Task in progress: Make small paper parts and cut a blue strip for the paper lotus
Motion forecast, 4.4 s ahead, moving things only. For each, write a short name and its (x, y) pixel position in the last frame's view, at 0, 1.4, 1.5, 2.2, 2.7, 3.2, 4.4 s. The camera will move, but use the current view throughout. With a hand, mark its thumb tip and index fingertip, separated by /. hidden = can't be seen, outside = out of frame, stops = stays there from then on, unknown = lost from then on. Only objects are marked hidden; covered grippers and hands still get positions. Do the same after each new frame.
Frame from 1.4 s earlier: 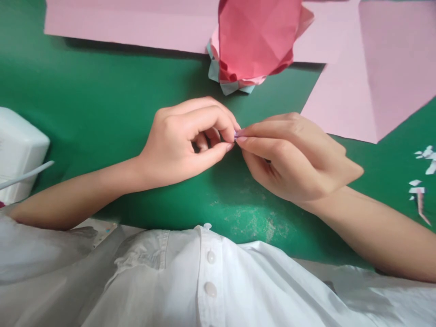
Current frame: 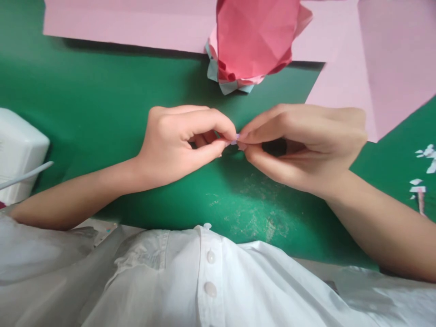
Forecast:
left hand: (224, 138)/(231, 143) (237, 136)/(232, 142) (237, 139)/(231, 139) (234, 137)/(229, 139) (236, 138)/(232, 138) (232, 141)/(230, 145) (234, 134)/(237, 140)
right hand: (245, 143)/(250, 151) (248, 138)/(256, 150) (245, 139)/(255, 154) (238, 140)/(241, 140) (243, 141)/(244, 151) (242, 140)/(247, 145) (244, 136)/(248, 140)

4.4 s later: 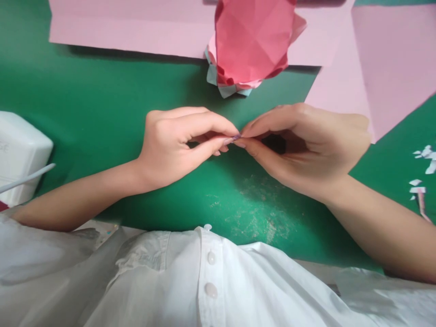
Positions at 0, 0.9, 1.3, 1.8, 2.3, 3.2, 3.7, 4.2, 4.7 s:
small purple paper piece: (236, 138) (234, 136) (234, 137) (235, 136) (237, 137) (233, 147) (232, 148) (236, 146) (236, 144)
left hand: (233, 136)/(236, 142) (232, 138)/(228, 136) (233, 138)/(231, 138) (231, 135)/(229, 140) (230, 133)/(232, 142) (226, 142)/(223, 151) (226, 141)/(224, 152) (230, 140)/(230, 149) (233, 141)/(228, 151)
right hand: (243, 138)/(246, 142) (241, 141)/(240, 144) (238, 142)/(243, 143) (238, 139)/(241, 142) (241, 139)/(244, 144) (237, 147)/(239, 150) (238, 148)/(241, 151) (242, 144)/(243, 148) (243, 143)/(242, 149)

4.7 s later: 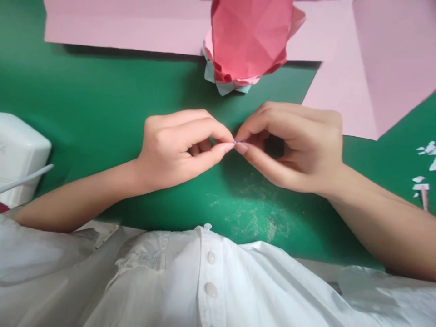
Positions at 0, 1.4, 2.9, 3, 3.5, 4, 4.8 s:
small purple paper piece: (235, 143) (233, 143) (232, 140) (233, 140) (233, 135) (230, 138) (236, 163)
left hand: (231, 139)/(227, 149) (228, 139)/(223, 149) (226, 136)/(223, 145) (229, 134)/(223, 143) (239, 138)/(224, 141) (236, 140)/(227, 142) (245, 155)/(235, 169)
right hand: (242, 141)/(241, 148) (237, 145)/(239, 148) (231, 142)/(237, 143) (232, 142)/(239, 145) (240, 137)/(241, 143) (241, 138)/(245, 149) (241, 157)/(243, 163)

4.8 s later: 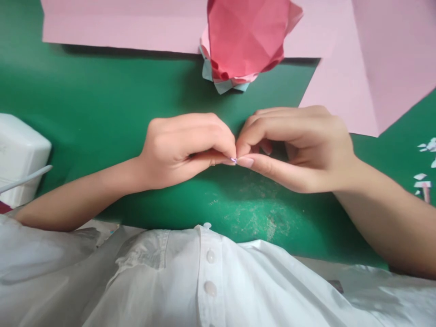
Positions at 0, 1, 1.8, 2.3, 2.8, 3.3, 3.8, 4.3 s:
small purple paper piece: (234, 161) (233, 147) (231, 143) (230, 142) (231, 141) (234, 135) (234, 134) (235, 141)
left hand: (243, 153)/(233, 168) (235, 143)/(227, 151) (238, 144)/(233, 144) (232, 140)/(231, 145) (229, 135)/(225, 147) (233, 138)/(237, 138) (239, 136)/(231, 138) (237, 132)/(232, 142)
right hand: (239, 155)/(241, 161) (238, 152)/(235, 147) (240, 142)/(236, 147) (242, 141)/(236, 146) (236, 139)/(232, 141) (241, 134)/(243, 140) (244, 135)/(242, 134) (245, 136)/(240, 145)

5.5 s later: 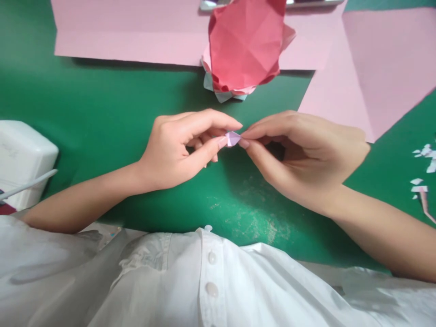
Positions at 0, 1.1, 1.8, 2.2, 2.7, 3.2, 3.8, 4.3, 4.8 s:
small purple paper piece: (233, 139) (236, 138) (230, 147) (233, 142) (238, 140) (235, 141) (235, 144) (240, 144) (237, 138)
left hand: (234, 141)/(241, 130) (239, 138)/(234, 142) (239, 148)/(226, 158) (237, 139)/(230, 147) (237, 148)/(246, 138) (240, 146)/(240, 149) (245, 149)/(234, 154) (236, 149)/(248, 145) (242, 140)/(236, 142)
right hand: (243, 143)/(244, 145) (242, 144)/(247, 148) (241, 149)/(240, 163) (245, 143)/(241, 154) (235, 150)/(246, 152) (239, 146)/(241, 153) (243, 146)/(236, 160) (239, 149)/(248, 152) (230, 150)/(241, 151)

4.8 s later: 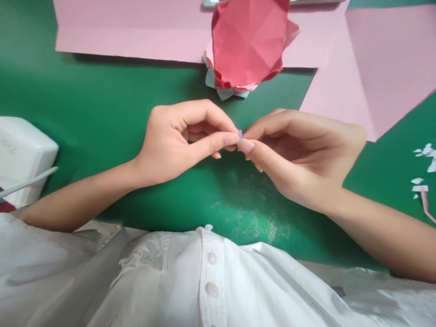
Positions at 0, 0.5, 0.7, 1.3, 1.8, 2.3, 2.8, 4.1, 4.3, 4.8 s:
small purple paper piece: (239, 135) (237, 138) (236, 140) (227, 155) (226, 157) (229, 149) (248, 126) (241, 140) (240, 144) (243, 124)
left hand: (244, 138)/(239, 140) (246, 136)/(235, 139) (246, 137)/(234, 140) (251, 153)/(236, 151) (235, 151)/(233, 156) (243, 140)/(238, 144) (248, 141)/(254, 120) (265, 146)/(241, 155) (256, 148)/(239, 157) (276, 126)/(248, 127)
right hand: (232, 147)/(243, 149) (241, 132)/(236, 149) (252, 132)/(238, 151) (225, 153)/(243, 165) (224, 160)/(238, 172) (231, 153)/(236, 156) (252, 124)/(260, 140) (243, 136)/(262, 155) (220, 150)/(261, 165) (251, 134)/(257, 132)

